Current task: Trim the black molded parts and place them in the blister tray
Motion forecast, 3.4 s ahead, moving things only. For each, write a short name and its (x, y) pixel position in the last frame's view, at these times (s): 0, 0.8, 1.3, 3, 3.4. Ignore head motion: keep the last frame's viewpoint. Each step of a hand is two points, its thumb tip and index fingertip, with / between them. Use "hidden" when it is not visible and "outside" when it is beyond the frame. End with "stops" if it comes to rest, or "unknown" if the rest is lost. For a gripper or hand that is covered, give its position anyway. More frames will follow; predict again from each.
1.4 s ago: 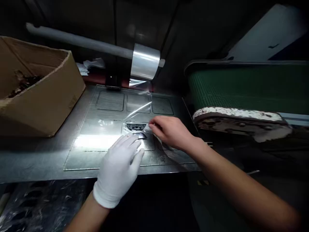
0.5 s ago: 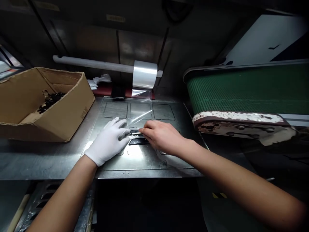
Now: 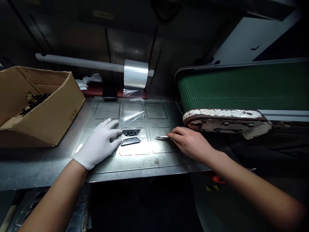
cream utility knife: (165, 137) (172, 144) (181, 143) stops
black molded part: (130, 141) (127, 164) (100, 224) hidden hidden
left hand: (123, 138)/(123, 133) (128, 159)/(131, 158) (95, 224)/(97, 209) unknown
right hand: (172, 138)/(166, 135) (185, 144)/(180, 137) outside/(110, 229) (148, 199)/(146, 201) (153, 197)/(148, 199)

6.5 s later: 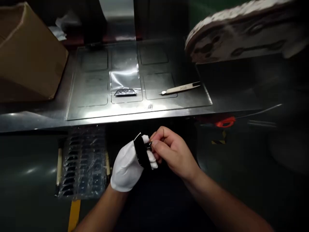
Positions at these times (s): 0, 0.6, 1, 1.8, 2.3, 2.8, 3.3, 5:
black molded part: (142, 151) (148, 157) (155, 161) (156, 155) (153, 152) (149, 151) (149, 155) hidden
small black plastic sprue: (149, 145) (156, 151) (164, 156) (164, 149) (161, 147) (159, 151) (156, 152) hidden
left hand: (136, 144)/(146, 138) (141, 150)/(153, 143) (152, 153)/(162, 145) (149, 144)/(164, 141) (146, 147)/(161, 139) (131, 140)/(150, 134) (143, 150)/(157, 144) unknown
right hand: (152, 143)/(157, 144) (156, 146)/(161, 150) (164, 150)/(170, 155) (162, 143)/(170, 147) (162, 142)/(166, 147) (164, 156)/(162, 154) (164, 158)/(158, 157) outside

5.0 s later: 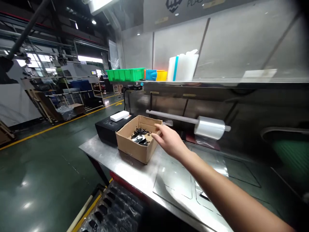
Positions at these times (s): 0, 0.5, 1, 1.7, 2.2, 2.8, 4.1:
right hand: (155, 136)/(156, 129) outside outside outside outside outside outside

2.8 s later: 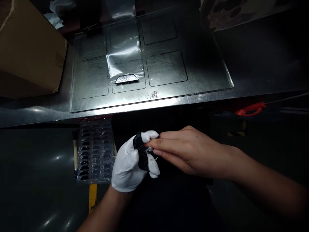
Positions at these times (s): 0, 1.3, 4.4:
cream utility knife: (151, 150) (157, 149) hidden
black molded part: (141, 151) (121, 157) (132, 139)
left hand: (136, 148)/(149, 136) (111, 155)/(128, 141) (131, 138)/(133, 130)

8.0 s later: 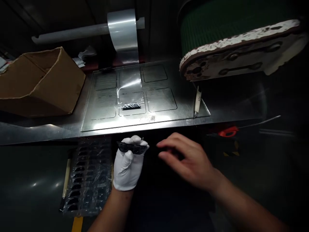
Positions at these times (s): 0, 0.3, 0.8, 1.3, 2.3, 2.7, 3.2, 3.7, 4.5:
cream utility knife: (198, 102) (198, 102) (198, 102) (198, 103) (198, 105) (201, 99) (164, 91) (135, 95) (183, 96)
black molded part: (132, 148) (125, 148) (126, 96) (130, 97) stops
left hand: (130, 150)/(129, 142) (131, 149)/(129, 140) (124, 134)/(126, 125) (121, 119)/(122, 107) (117, 103)/(117, 100) (111, 103)/(111, 100) (104, 104)/(107, 99) (122, 100)/(123, 95) (127, 106)/(129, 103)
right hand: (162, 155)/(158, 147) (134, 152)/(134, 153) (133, 95)/(137, 96) (151, 82)/(149, 84) (203, 96)/(205, 96) (202, 101)/(199, 97) (175, 94)/(159, 93) (142, 93)/(139, 94) (189, 99)/(184, 94)

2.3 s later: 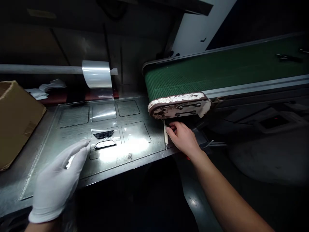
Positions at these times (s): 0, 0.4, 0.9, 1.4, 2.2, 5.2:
cream utility knife: (166, 135) (168, 131) (138, 140) (110, 132) (154, 129) (150, 134)
left hand: (89, 149)/(88, 143) (80, 150)/(80, 144) (70, 154)/(74, 145) (94, 140)/(96, 133) (101, 147)/(103, 142) (92, 153)/(96, 144)
right hand: (168, 129)/(170, 128) (168, 133)/(166, 129) (147, 145)/(133, 145) (117, 132)/(114, 131) (159, 133)/(155, 127) (134, 215)/(130, 215)

